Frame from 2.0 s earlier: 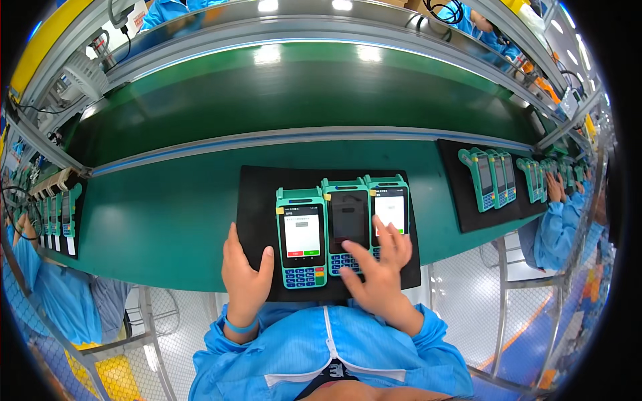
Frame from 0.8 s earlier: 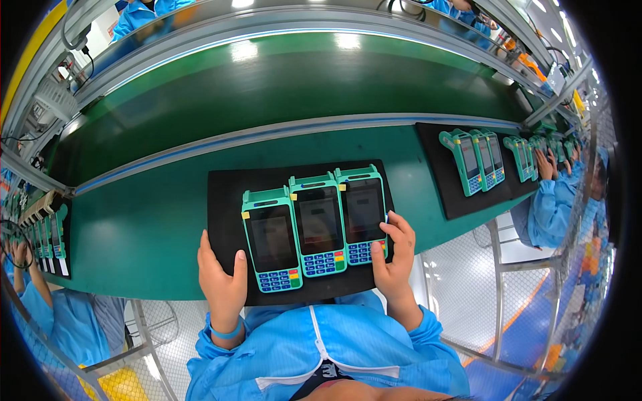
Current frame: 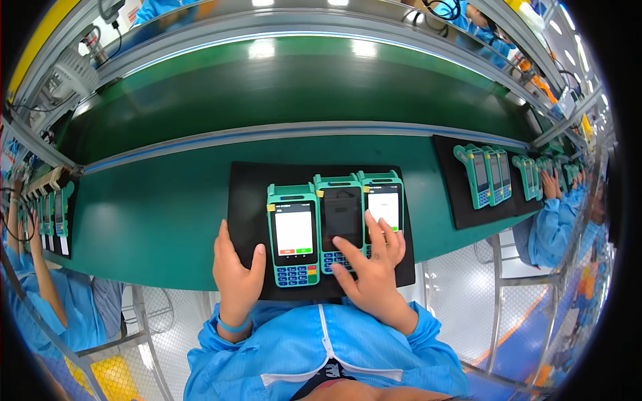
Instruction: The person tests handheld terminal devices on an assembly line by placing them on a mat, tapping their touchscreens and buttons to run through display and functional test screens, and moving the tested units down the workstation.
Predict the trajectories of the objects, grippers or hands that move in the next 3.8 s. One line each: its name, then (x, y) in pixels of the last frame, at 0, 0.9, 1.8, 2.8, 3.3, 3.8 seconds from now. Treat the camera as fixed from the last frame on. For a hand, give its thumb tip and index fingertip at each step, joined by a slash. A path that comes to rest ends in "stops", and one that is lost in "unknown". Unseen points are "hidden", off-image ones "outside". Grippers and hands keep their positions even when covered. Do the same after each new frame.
right hand: (335, 267)/(337, 244) (402, 267)/(423, 247) (395, 241)/(409, 214) stops

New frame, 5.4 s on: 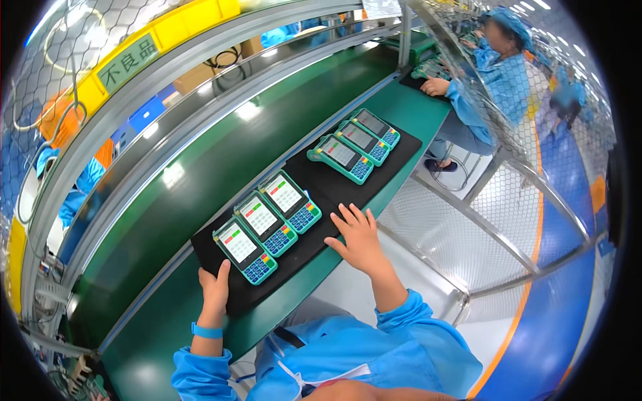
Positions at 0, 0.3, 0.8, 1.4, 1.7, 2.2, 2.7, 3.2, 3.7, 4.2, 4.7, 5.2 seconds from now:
black foam mat: (266, 239) (247, 249) (165, 291) (137, 327) stops
green handheld terminal: (244, 251) (233, 257) (165, 291) (140, 329) stops
green handheld terminal: (265, 223) (245, 239) (159, 281) (125, 315) stops
green handheld terminal: (290, 200) (257, 224) (145, 281) (102, 311) stops
black foam mat: hidden hidden hidden (80, 386) (87, 390) (82, 385) (96, 388) (89, 389) stops
green handheld terminal: hidden hidden hidden (72, 387) (79, 392) (77, 384) (86, 386) (77, 385) stops
green handheld terminal: hidden hidden hidden (78, 382) (86, 387) (80, 372) (94, 375) (86, 378) (80, 379) stops
left hand: (226, 261)/(211, 260) (242, 259)/(222, 256) (212, 276)/(219, 269) (127, 398)/(115, 392) outside (109, 383)/(101, 379) outside/(125, 400) unknown
right hand: (328, 242)/(336, 216) (312, 252)/(334, 233) (200, 320)/(198, 308) (178, 348)/(169, 342) (177, 350)/(171, 345) (161, 371)/(152, 368) (125, 383)/(125, 371) (109, 394)/(99, 378) outside/(94, 391) outside outside outside/(82, 385)

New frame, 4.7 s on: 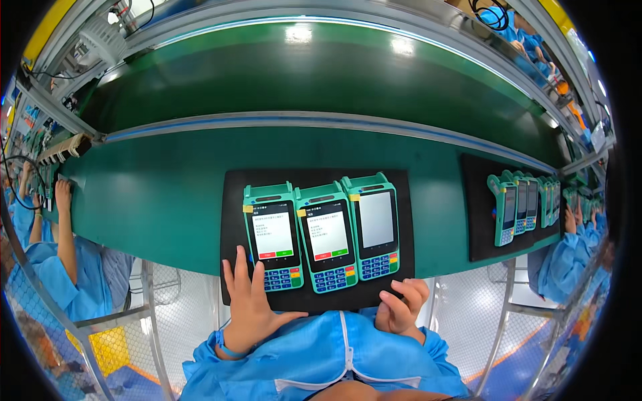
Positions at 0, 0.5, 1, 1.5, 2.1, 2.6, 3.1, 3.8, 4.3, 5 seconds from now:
green handheld terminal: (327, 238) (327, 238) (326, 234) (328, 234) (331, 237) (335, 237) (348, 242) stops
green handheld terminal: (373, 226) (373, 226) (377, 225) (382, 224) (389, 228) (393, 230) (411, 234) stops
left hand: (306, 313)/(262, 261) (303, 312)/(250, 246) (305, 285)/(237, 233) (301, 286)/(239, 237) (299, 290)/(235, 240) (296, 288)/(231, 237) (294, 329)/(293, 315) (349, 318)/(352, 305) (381, 314)/(381, 303) (234, 331)/(226, 299)
right hand: (377, 302)/(377, 293) (349, 286)/(396, 238) (350, 282)/(403, 234) (365, 282)/(411, 225) (367, 284)/(416, 227) (368, 284)/(418, 227) (391, 276)/(421, 232) (391, 282)/(416, 238) (400, 281)/(427, 233) (402, 278)/(430, 232)

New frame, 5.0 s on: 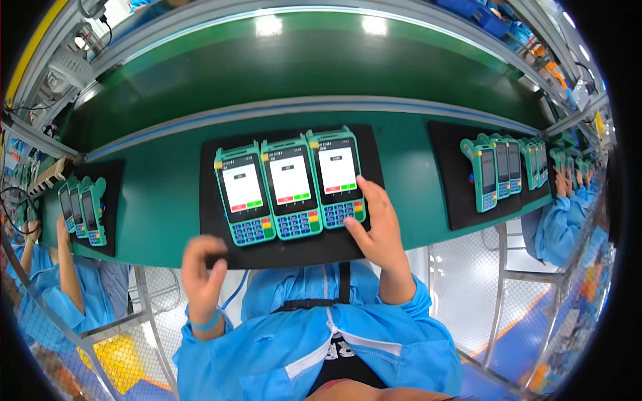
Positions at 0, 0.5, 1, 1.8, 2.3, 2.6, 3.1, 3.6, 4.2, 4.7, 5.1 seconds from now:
green handheld terminal: (291, 187) (291, 187) (291, 187) (292, 186) (307, 181) stops
green handheld terminal: (337, 177) (337, 177) (337, 177) (339, 175) (352, 170) stops
black foam mat: (92, 208) (92, 208) (92, 208) (92, 208) (92, 208) (92, 208) (97, 220) (107, 208) (149, 218) (153, 208) (153, 208)
green handheld terminal: (68, 206) (68, 206) (68, 206) (68, 206) (68, 206) (68, 206) (65, 218) (68, 232) (82, 224) (95, 217) (99, 224)
green handheld terminal: (79, 209) (79, 209) (79, 209) (79, 209) (79, 209) (79, 209) (81, 221) (90, 219) (126, 220) (133, 218) (136, 217)
green handheld terminal: (93, 212) (93, 212) (93, 212) (93, 212) (93, 212) (93, 212) (91, 230) (101, 214) (142, 214) (147, 212) (158, 208)
left hand: (223, 267)/(217, 242) (252, 225)/(211, 192) (255, 224)/(215, 191) (196, 213)/(190, 203) (190, 241)/(173, 217) (142, 261)/(129, 251) (123, 271)/(123, 253) (149, 228)/(144, 214) (226, 270)/(226, 255) (98, 204)/(92, 189) (116, 215)/(103, 188)
right hand: (346, 219)/(361, 180) (342, 225)/(353, 189) (345, 223)/(365, 180) (380, 200)/(393, 174) (375, 204)/(399, 180) (323, 216)/(330, 192) (325, 217)/(332, 192) (329, 215)/(339, 192) (265, 254)/(254, 233) (189, 258)/(176, 205) (190, 258)/(176, 214)

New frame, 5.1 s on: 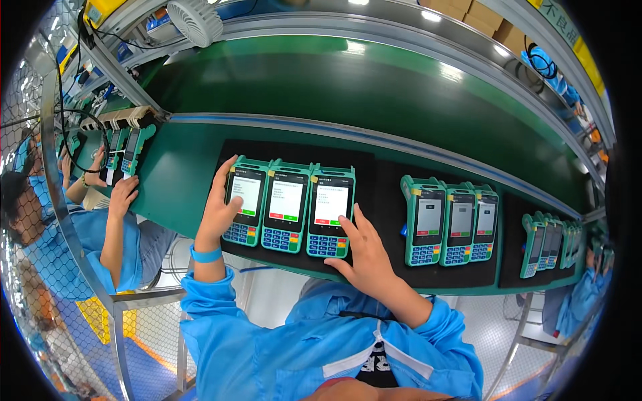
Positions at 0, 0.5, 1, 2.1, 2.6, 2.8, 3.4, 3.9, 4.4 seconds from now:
left hand: (249, 195)/(236, 159) (246, 226)/(221, 200) (254, 236)/(243, 216) (313, 326)/(322, 318) (334, 321)/(336, 313) (334, 317)/(341, 306) (355, 324)/(358, 302) (362, 324)/(360, 305) (360, 328)/(361, 312)
right hand: (329, 262)/(341, 218) (295, 261)/(298, 225) (390, 260)/(407, 232) (404, 350)/(400, 341) (396, 332)/(396, 324) (389, 325)/(396, 316) (390, 327)/(394, 318) (441, 297)/(438, 305) (420, 300)/(423, 292)

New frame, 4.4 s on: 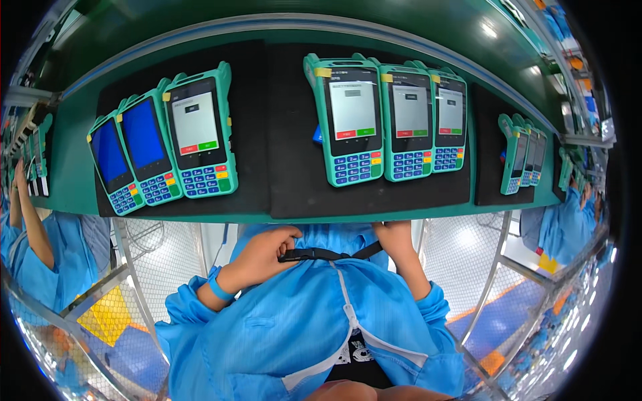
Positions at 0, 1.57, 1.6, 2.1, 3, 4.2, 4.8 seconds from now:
left hand: (300, 261)/(299, 241) (341, 283)/(334, 268) (341, 285)/(334, 269) (350, 281)/(347, 267) (381, 276)/(372, 265) (318, 253)/(334, 217) (354, 192)/(336, 106)
right hand: (373, 215)/(376, 204) (349, 282)/(350, 271) (349, 282)/(350, 271) (349, 278)/(355, 272) (376, 276)/(380, 254) (445, 149)/(476, 125) (435, 163)/(449, 135)

